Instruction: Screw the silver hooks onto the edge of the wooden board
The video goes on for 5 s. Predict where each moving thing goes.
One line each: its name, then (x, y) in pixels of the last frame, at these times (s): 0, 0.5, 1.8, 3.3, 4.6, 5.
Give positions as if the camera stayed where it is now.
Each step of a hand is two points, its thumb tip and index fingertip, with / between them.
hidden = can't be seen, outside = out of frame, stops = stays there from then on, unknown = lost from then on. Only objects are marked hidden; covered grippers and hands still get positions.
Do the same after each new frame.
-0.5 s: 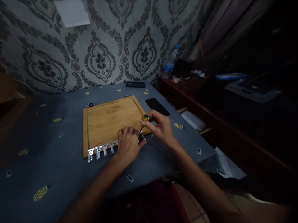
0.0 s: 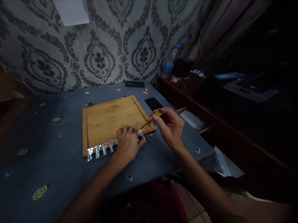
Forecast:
yellow and black screwdriver: (152, 118) (148, 120) (144, 122) (150, 122) (144, 127) (142, 128)
right hand: (152, 115)/(153, 114) (146, 118)/(147, 118) (138, 119)/(145, 123) (148, 117)/(149, 120) (146, 105)/(151, 124) (146, 105)/(146, 125)

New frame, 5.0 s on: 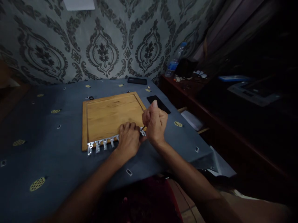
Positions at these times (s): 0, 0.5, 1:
right hand: (154, 100)/(151, 122) (163, 98)/(159, 120) (159, 100)/(157, 122)

